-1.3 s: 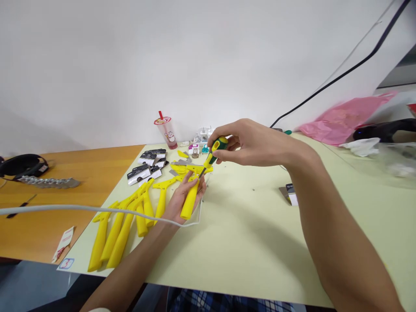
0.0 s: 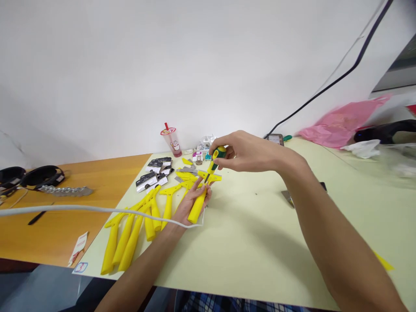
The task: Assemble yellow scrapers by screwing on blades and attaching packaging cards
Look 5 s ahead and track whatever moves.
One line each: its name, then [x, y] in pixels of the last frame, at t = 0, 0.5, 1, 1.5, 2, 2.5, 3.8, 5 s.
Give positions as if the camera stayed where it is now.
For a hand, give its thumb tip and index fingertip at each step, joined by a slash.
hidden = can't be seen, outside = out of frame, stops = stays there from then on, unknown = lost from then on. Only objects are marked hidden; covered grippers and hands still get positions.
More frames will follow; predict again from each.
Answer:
right hand: [216, 164]/[213, 162] [212, 172]/[209, 171] [212, 172]/[209, 173] [215, 163]/[210, 158] [215, 157]/[211, 155] [214, 160]/[209, 156] [214, 160]/[211, 157] [201, 158]/[202, 156]

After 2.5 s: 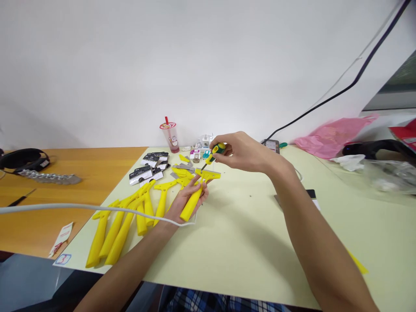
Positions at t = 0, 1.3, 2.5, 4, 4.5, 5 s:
green and yellow screwdriver: [213, 154] [215, 155] [206, 156] [202, 156] [205, 156] [206, 155]
right hand: [215, 158]/[210, 154] [214, 158]/[211, 155] [201, 155]/[202, 154] [199, 161]/[195, 157] [198, 161]/[199, 155] [204, 162]/[197, 152]

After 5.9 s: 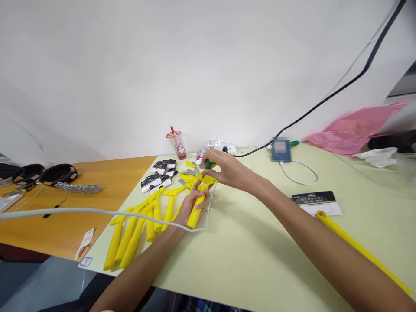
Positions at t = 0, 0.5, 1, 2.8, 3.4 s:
yellow scraper with blade: [198, 204] [200, 204] [198, 203] [227, 190] [225, 181]
green and yellow screwdriver: [208, 165] [210, 165] [202, 167] [300, 162] [251, 126]
left hand: [204, 193]/[202, 177] [206, 195]/[203, 179] [205, 193]/[201, 178] [241, 184]/[231, 163] [239, 167]/[223, 153]
right hand: [204, 171]/[204, 168] [198, 173]/[204, 164] [200, 174]/[192, 168] [303, 121]/[295, 156] [244, 128]/[247, 118]

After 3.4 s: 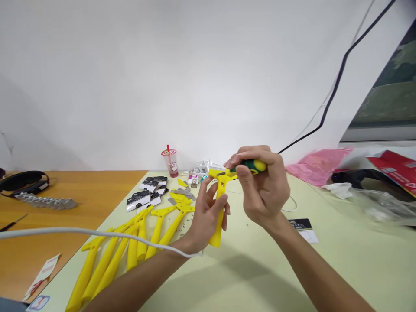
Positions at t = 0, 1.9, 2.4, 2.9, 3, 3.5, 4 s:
yellow scraper with blade: [220, 206] [188, 175] [199, 174] [204, 191] [212, 188] [228, 176] [230, 170]
green and yellow screwdriver: [247, 167] hidden hidden [257, 177] [252, 183] [272, 173] [275, 168]
left hand: [233, 194]/[218, 179] [191, 175]/[186, 150] [208, 179]/[203, 158] [217, 185]/[215, 177] [225, 194]/[226, 187] [162, 191]/[147, 191] [159, 193]/[149, 184]

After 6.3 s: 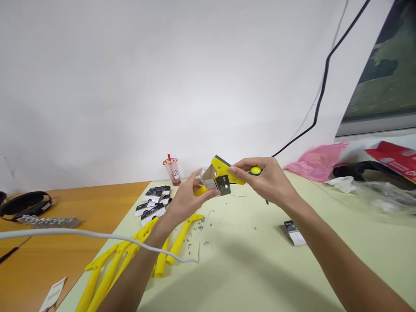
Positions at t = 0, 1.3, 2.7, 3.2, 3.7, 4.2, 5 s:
yellow scraper with blade: [216, 173] [200, 197] [284, 246] [304, 264] [312, 264] [299, 251] [299, 251]
green and yellow screwdriver: [256, 172] [219, 203] [310, 251] [293, 243] [281, 238] [272, 235] [253, 224]
black and white packaging card: [216, 181] [190, 168] hidden [277, 239] [284, 245] [284, 236] [283, 224]
yellow scraper handle: [181, 237] [181, 237] [181, 237] [181, 237] [181, 237] [181, 237] [175, 227]
left hand: [220, 193]/[211, 169] [199, 176]/[201, 172] [249, 237]/[258, 232] [241, 220]/[245, 213] [171, 247]/[175, 239] [177, 264]/[179, 244] [177, 211]/[176, 202]
right hand: [229, 166]/[230, 176] [197, 207]/[194, 200] [300, 267]/[305, 257] [313, 287]/[318, 276] [316, 276]/[325, 264] [267, 233]/[273, 230] [250, 224]/[255, 223]

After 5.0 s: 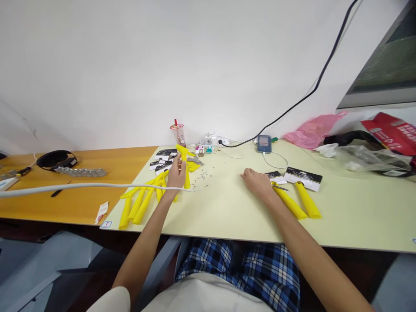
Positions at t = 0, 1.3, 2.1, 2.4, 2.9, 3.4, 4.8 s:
yellow scraper handle: [185, 168] [210, 193] [213, 204] [211, 202] [236, 198] [232, 197] [232, 197]
left hand: [186, 161]/[184, 156] [210, 174]/[219, 170] [221, 176]/[222, 174] [218, 177]/[216, 175] [236, 179]/[235, 175] [198, 165]/[198, 161] [211, 151]/[206, 148]
right hand: [242, 175]/[246, 175] [232, 171]/[230, 170] [244, 163]/[240, 162] [243, 163]/[240, 163] [241, 170]/[237, 168] [242, 169]/[239, 168] [243, 162]/[240, 163]

